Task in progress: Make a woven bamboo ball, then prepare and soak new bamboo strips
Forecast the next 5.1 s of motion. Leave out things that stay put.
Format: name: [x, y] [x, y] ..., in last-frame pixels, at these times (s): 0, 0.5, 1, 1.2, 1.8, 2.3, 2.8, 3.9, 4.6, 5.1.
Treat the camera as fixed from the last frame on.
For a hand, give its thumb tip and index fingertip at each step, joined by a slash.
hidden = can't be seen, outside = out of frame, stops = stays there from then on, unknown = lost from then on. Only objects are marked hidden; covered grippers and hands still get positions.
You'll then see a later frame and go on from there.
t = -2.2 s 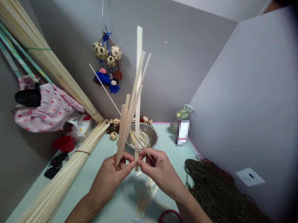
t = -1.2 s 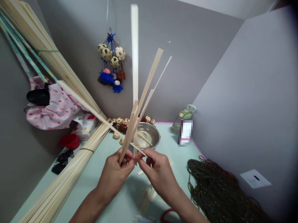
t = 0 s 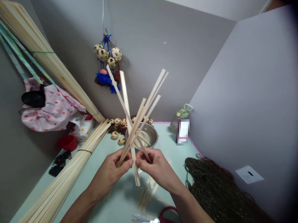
bundle of flat bamboo strips: [130, 140] [128, 139] [117, 135] [117, 135] [131, 143] [129, 139] [126, 138] [124, 139] [129, 141] [131, 143]
narrow pale bamboo strip: [130, 129] [126, 119] [127, 133] [127, 138] [133, 149] [130, 142] [129, 142] [133, 166] [134, 175] [132, 178]
wide bamboo strip with slanted tip: [130, 123] [96, 126] [112, 118] [106, 121] [134, 123] [120, 126] [128, 144] [121, 123] [134, 125] [121, 132]
left hand: [134, 160]/[129, 165] [134, 161]/[127, 165] [133, 164]/[128, 169] [131, 166]/[127, 170] [138, 174]/[129, 177] [131, 155]/[127, 161] [131, 161]/[124, 167] [134, 159]/[128, 163] [136, 159]/[130, 166] [137, 161]/[131, 170]
right hand: [135, 161]/[139, 164] [133, 164]/[134, 168] [134, 170]/[136, 170] [134, 169]/[135, 171] [135, 157]/[136, 160] [132, 165]/[136, 167] [134, 161]/[135, 162] [134, 160]/[137, 163] [133, 154]/[137, 160] [138, 157]/[141, 163]

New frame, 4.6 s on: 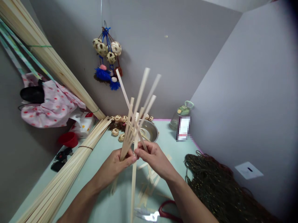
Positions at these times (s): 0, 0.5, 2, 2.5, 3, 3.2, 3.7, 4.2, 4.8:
bundle of flat bamboo strips: [129, 138] [132, 140] [105, 132] [114, 138] [114, 133] [117, 135] [114, 135] [107, 136] [96, 134]
narrow pale bamboo strip: [134, 170] [132, 173] [132, 173] [134, 171] [133, 179] [134, 183] [135, 180] [136, 176] [111, 144]
wide bamboo strip with slanted tip: [134, 121] [122, 128] [152, 122] [124, 121] [124, 114] [119, 115] [68, 103] [122, 105] [203, 98]
left hand: [137, 155]/[130, 162] [138, 157]/[131, 165] [117, 147]/[112, 155] [126, 143]/[126, 144] [125, 145]/[124, 150] [126, 147]/[125, 151] [125, 147]/[122, 150] [119, 141]/[117, 144] [113, 138]/[108, 141]
right hand: [133, 150]/[137, 156] [138, 153]/[142, 159] [142, 141]/[145, 145] [131, 156]/[134, 160] [127, 147]/[129, 152] [127, 147]/[130, 151] [128, 150]/[128, 154] [128, 146]/[131, 150] [166, 122]/[166, 127]

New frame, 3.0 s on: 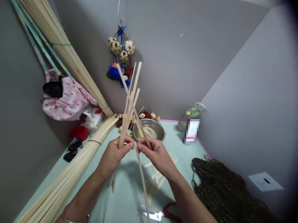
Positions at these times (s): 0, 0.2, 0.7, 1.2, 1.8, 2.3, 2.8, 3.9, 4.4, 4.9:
bundle of flat bamboo strips: [124, 130] [126, 132] [124, 132] [118, 133] [108, 129] [129, 135] [142, 142] [122, 124] [122, 128] [128, 135]
narrow pale bamboo strip: [142, 177] [142, 180] [143, 178] [145, 174] [122, 140] [152, 170] [147, 173] [150, 176] [147, 143] [168, 154]
wide bamboo strip with slanted tip: [135, 111] [130, 112] [85, 98] [134, 103] [221, 100] [195, 99] [166, 102] [132, 103] [196, 79] [212, 106]
left hand: [134, 143]/[133, 147] [135, 145]/[134, 149] [134, 144]/[131, 147] [129, 138]/[126, 141] [124, 135]/[118, 137] [137, 150]/[133, 153] [149, 159]/[146, 165] [139, 146]/[134, 150] [137, 144]/[133, 149] [138, 147]/[133, 152]
right hand: [137, 145]/[138, 149] [136, 144]/[139, 149] [137, 148]/[137, 151] [138, 144]/[141, 148] [177, 123]/[177, 128] [175, 129]/[176, 133] [157, 135]/[161, 139] [138, 151]/[141, 155] [153, 133]/[156, 140] [182, 126]/[186, 129]

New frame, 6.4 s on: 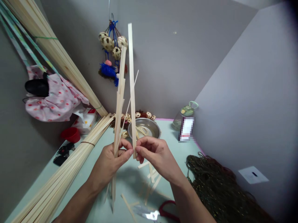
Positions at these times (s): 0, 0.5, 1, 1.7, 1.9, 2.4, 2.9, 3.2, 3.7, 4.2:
bundle of flat bamboo strips: [118, 130] [120, 127] [123, 125] [107, 128] [103, 126] [116, 129] [128, 128] [125, 127] [129, 130] [122, 131]
wide bamboo strip with slanted tip: [132, 93] [132, 77] [133, 71] [125, 111] [121, 111] [133, 122] [133, 115] [135, 117] [136, 120] [133, 139]
left hand: [134, 148]/[129, 153] [132, 149]/[127, 153] [132, 151]/[126, 153] [125, 143]/[122, 143] [124, 143]/[119, 150] [133, 151]/[126, 157] [134, 156]/[127, 161] [134, 152]/[129, 156] [132, 154]/[127, 159] [129, 153]/[123, 156]
right hand: [135, 147]/[135, 150] [133, 150]/[133, 154] [132, 151]/[132, 154] [129, 166]/[130, 163] [128, 170]/[129, 167] [131, 157]/[135, 159] [133, 156]/[135, 161] [132, 155]/[135, 161] [133, 155]/[135, 162] [133, 163]/[136, 163]

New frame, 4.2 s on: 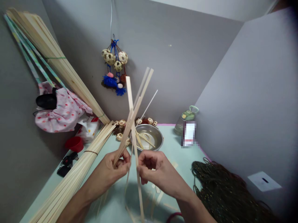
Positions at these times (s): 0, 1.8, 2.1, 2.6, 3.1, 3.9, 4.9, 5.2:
bundle of flat bamboo strips: [125, 139] hidden [75, 141] [128, 143] [107, 136] [122, 136] [90, 134] [111, 134]
wide bamboo strip with slanted tip: [136, 147] [200, 129] [129, 155] [138, 174] [132, 185] [133, 186] [142, 178] [136, 183]
right hand: [137, 172]/[140, 172] [200, 131]/[197, 133] [127, 177]/[136, 174] [142, 151]/[142, 154] [130, 162]/[132, 170] [132, 156]/[131, 164] [141, 139]/[142, 142] [138, 144]/[139, 149]

